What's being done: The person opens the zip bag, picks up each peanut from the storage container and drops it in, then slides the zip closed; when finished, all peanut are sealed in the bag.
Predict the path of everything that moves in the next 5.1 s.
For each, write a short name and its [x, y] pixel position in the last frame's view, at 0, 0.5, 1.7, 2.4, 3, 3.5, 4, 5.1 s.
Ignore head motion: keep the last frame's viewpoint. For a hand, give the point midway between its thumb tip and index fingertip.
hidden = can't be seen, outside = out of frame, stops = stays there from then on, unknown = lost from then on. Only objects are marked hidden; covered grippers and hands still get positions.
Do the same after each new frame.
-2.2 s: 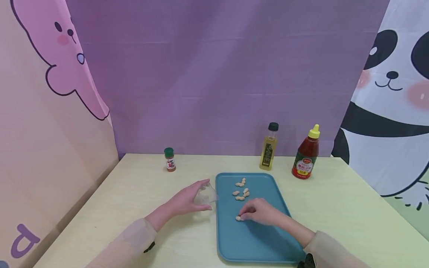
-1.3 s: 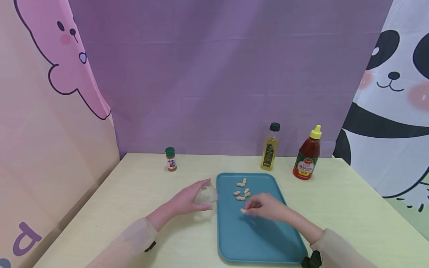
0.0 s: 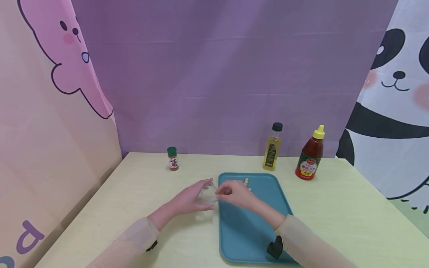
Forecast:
peanut in shell: [250, 195] [250, 195] [250, 195] [246, 196] [251, 196] [244, 187] [231, 187] hidden
right hand: [225, 193] [232, 186] [254, 190] [255, 195] [256, 194] [253, 186] [238, 185] [226, 190]

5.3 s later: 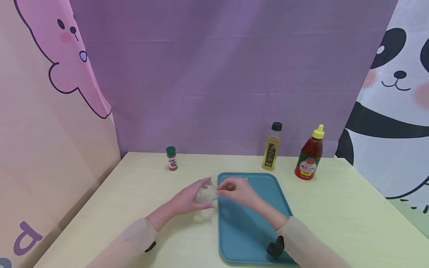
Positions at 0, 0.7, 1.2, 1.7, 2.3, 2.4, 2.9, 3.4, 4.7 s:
peanut in shell: [241, 199] [241, 199] [241, 199] [240, 201] [239, 203] [239, 201] [237, 192] [222, 187] hidden
right hand: [226, 189] [242, 187] [247, 194] [248, 197] [248, 201] [248, 200] [246, 190] [231, 186] [229, 187]

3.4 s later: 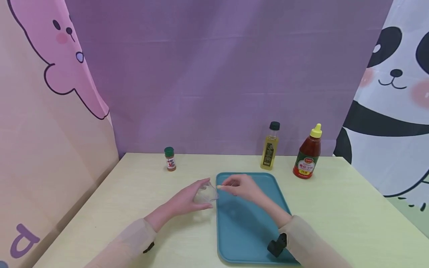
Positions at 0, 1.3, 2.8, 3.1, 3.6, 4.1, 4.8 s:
peanut in shell: hidden hidden [245, 193] [246, 194] [243, 197] [243, 195] [233, 190]
right hand: [229, 186] [227, 187] [253, 187] [252, 190] [250, 195] [250, 194] [240, 189]

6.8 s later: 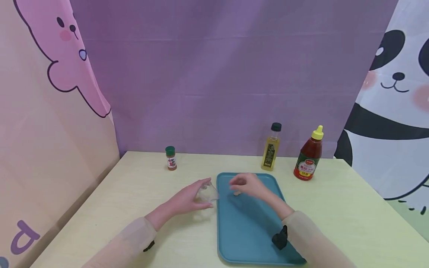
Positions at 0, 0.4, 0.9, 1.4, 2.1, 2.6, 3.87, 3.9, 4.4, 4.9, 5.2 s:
peanut in shell: [237, 193] [237, 193] [236, 193] [236, 197] [234, 199] [232, 189] [213, 193] [213, 193] hidden hidden hidden
right hand: [237, 183] [244, 187] [243, 191] [243, 193] [243, 196] [239, 188] [221, 190] [221, 190] [225, 186] [240, 177] [247, 176]

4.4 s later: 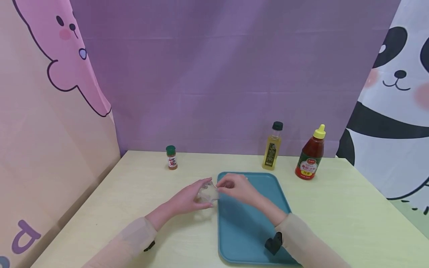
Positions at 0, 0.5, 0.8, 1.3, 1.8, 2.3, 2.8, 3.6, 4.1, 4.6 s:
peanut in shell: [246, 180] [246, 180] [246, 180] [248, 185] [249, 189] [248, 191] [246, 191] [231, 188] [219, 191] hidden
right hand: [225, 186] [241, 176] [248, 175] [256, 179] [255, 184] [257, 187] [255, 191] [241, 188] [228, 191] [223, 191]

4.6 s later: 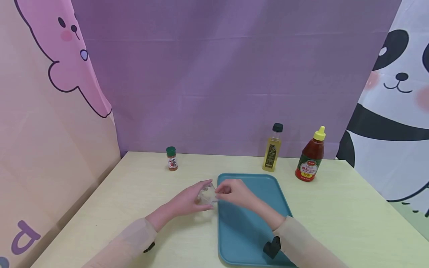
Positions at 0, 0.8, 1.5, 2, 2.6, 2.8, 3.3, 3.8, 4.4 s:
peanut in shell: [242, 186] [242, 186] [241, 186] [239, 192] [239, 195] [240, 196] [239, 195] [232, 188] [217, 191]
right hand: [224, 192] [239, 179] [247, 182] [247, 189] [248, 192] [248, 192] [249, 192] [240, 187] [227, 190]

